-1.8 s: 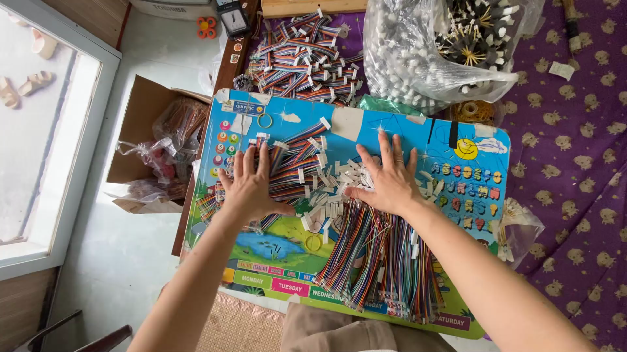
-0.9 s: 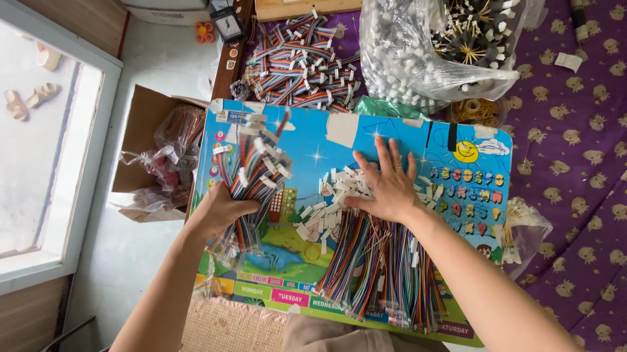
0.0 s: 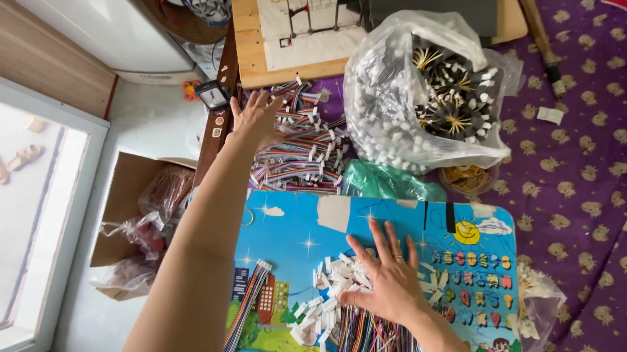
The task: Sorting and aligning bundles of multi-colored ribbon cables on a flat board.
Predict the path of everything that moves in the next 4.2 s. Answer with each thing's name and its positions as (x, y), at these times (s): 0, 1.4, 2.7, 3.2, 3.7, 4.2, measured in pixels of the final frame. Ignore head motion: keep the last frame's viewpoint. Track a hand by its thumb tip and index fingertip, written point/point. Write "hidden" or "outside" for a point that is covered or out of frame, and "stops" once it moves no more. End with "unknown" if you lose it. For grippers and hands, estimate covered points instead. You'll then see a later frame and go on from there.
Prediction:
handful of white plastic connectors: hidden hidden outside (421, 333) outside outside
left hand: (287, 142)/(284, 94) (314, 333)/(305, 301) outside outside outside outside
right hand: (337, 298)/(350, 233) (327, 253)/(331, 253) (476, 332)/(456, 322) (413, 304)/(397, 298) (428, 327)/(416, 309) outside

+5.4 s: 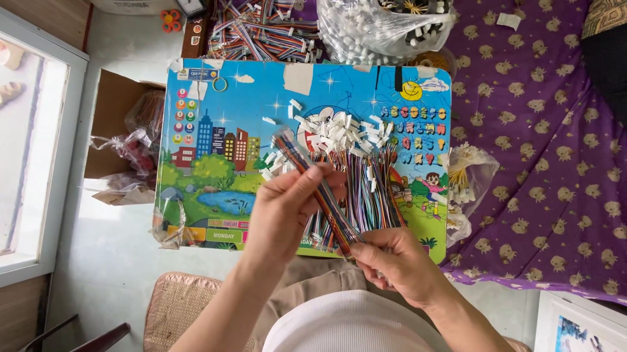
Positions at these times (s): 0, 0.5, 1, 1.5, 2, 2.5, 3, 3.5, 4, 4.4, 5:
handful of white plastic connectors: hidden hidden (399, 239) (390, 228) (400, 251) (414, 259) (417, 264) (412, 268) (405, 248) (408, 244) (402, 247)
rainbow ribbon cable: (318, 194) (340, 245) (335, 258) (342, 231) (339, 242) (304, 261) (301, 264) (295, 265) (302, 259) (303, 256) hidden
left hand: (318, 176)/(332, 169) (378, 209)/(378, 221) (379, 225)/(371, 241) (351, 237)/(353, 248) (354, 247)/(356, 255) (352, 256)/(353, 256) (350, 261)/(351, 267) (347, 259)/(345, 269) (347, 257)/(342, 265) (352, 253)/(348, 263) (358, 245)/(348, 259)
right hand: (351, 248)/(351, 267) (386, 209)/(371, 212) (365, 202)/(357, 205) (370, 210)/(355, 198) (366, 222)/(352, 223) (377, 246)/(363, 237) (375, 248)/(358, 237) (368, 252)/(353, 238) (361, 252)/(354, 239) (363, 249)/(357, 238) (362, 242)/(357, 230)

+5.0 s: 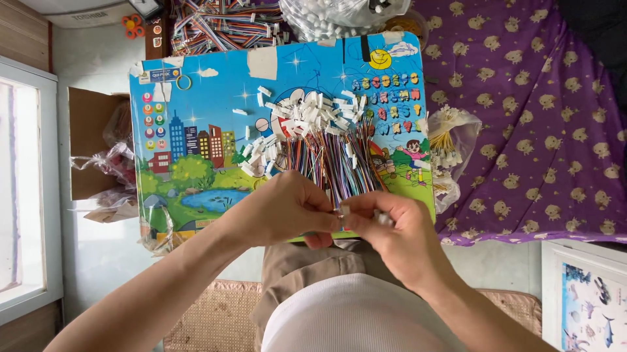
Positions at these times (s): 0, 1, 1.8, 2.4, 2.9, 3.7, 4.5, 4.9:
handful of white plastic connectors: (384, 219) (373, 223) (378, 248) (378, 248) (370, 233) (342, 241) hidden hidden
rainbow ribbon cable: hidden (253, 221) (299, 222) (276, 223) (252, 215) (213, 201) stops
rainbow ribbon cable: hidden hidden hidden hidden hidden (301, 195) (295, 193) (324, 256)
white plastic connector: (345, 212) (336, 222) (340, 213) (340, 214) hidden hidden hidden hidden
left hand: (339, 224)/(330, 238) (326, 223)/(319, 243) (327, 225)/(325, 244) (323, 219)/(321, 226) (285, 190)/(290, 198) (307, 195)/(305, 199) (274, 148)/(287, 145) (358, 221)/(361, 233)
right hand: (344, 220)/(338, 209) (332, 227)/(331, 215) (343, 221)/(339, 210) (343, 219)/(339, 206) (350, 199)/(342, 195) (311, 217)/(307, 225) (330, 255)/(329, 267) (348, 195)/(337, 194)

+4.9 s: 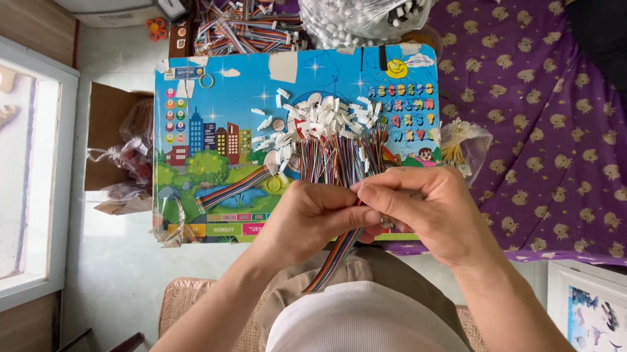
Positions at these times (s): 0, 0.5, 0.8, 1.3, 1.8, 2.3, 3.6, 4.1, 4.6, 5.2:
handful of white plastic connectors: hidden (413, 235) (415, 235) (416, 231) (409, 235) (407, 237) (395, 237) (396, 240) (393, 231) (391, 243)
rainbow ribbon cable: (338, 249) (336, 252) (336, 251) (338, 244) (333, 254) (336, 251) (330, 251) (326, 246) (322, 243) (308, 258)
left hand: (375, 215)/(376, 228) (375, 227)/(374, 240) (375, 220)/(371, 237) (374, 221)/(368, 235) (368, 225)/(368, 240) (366, 224)/(371, 235) (369, 214)/(374, 230) (358, 209)/(364, 214) (350, 205)/(357, 213) (352, 234)/(352, 246)
right hand: (365, 192)/(353, 191) (378, 198)/(365, 198) (381, 196)/(366, 196) (380, 197)/(365, 202) (368, 196)/(373, 215) (369, 198)/(361, 202) (361, 187)/(357, 197) (368, 190)/(364, 208) (375, 187)/(357, 198) (361, 208)/(350, 216)

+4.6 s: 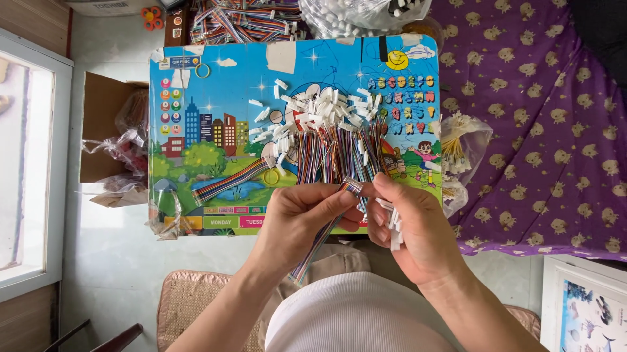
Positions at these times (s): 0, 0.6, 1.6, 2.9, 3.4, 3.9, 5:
handful of white plastic connectors: (394, 223) (390, 235) (410, 241) (400, 223) (400, 221) (398, 221) (395, 218)
rainbow ribbon cable: (321, 235) (308, 250) (293, 243) (295, 241) (296, 239) (299, 240) (309, 226)
left hand: (351, 196)/(357, 205) (353, 225)/(352, 238) (347, 235)/(350, 237) (347, 239)/(349, 239) (347, 234)/(351, 233) (352, 230)/(352, 235) (339, 214)/(342, 228)
right hand: (376, 178)/(357, 189) (361, 200)/(350, 208) (369, 223)/(359, 211) (360, 229)/(358, 223) (361, 226)/(359, 220) (358, 225)/(358, 219) (355, 217)/(355, 211)

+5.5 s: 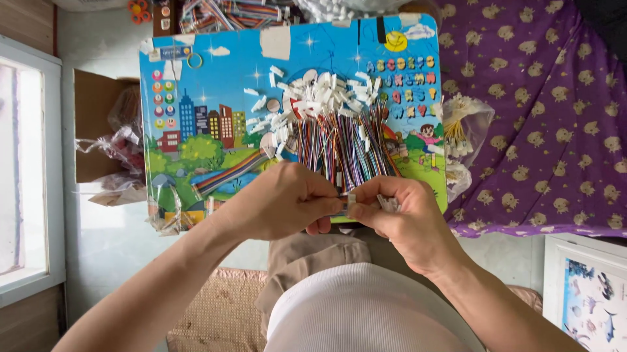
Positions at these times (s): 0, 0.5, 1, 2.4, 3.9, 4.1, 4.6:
handful of white plastic connectors: (389, 204) (391, 198) (396, 196) (366, 224) (425, 178) stops
rainbow ribbon cable: (289, 203) (288, 198) (297, 196) (235, 165) stops
rainbow ribbon cable: hidden hidden hidden (325, 172) (342, 238) (340, 236) (360, 178)
white plastic connector: (352, 202) (354, 192) (359, 186) hidden hidden hidden hidden
left hand: (336, 200)/(334, 220) (339, 194)/(328, 209) (342, 195)/(332, 204) (317, 181)/(313, 189) (371, 204)/(370, 217) (371, 207)/(378, 212) (366, 186)/(374, 189)
right hand: (345, 207)/(347, 200) (353, 195)/(351, 187) (360, 192)/(358, 185) (341, 196)/(333, 209) (379, 163)/(353, 174) (371, 167)/(355, 177) (372, 164)/(359, 166)

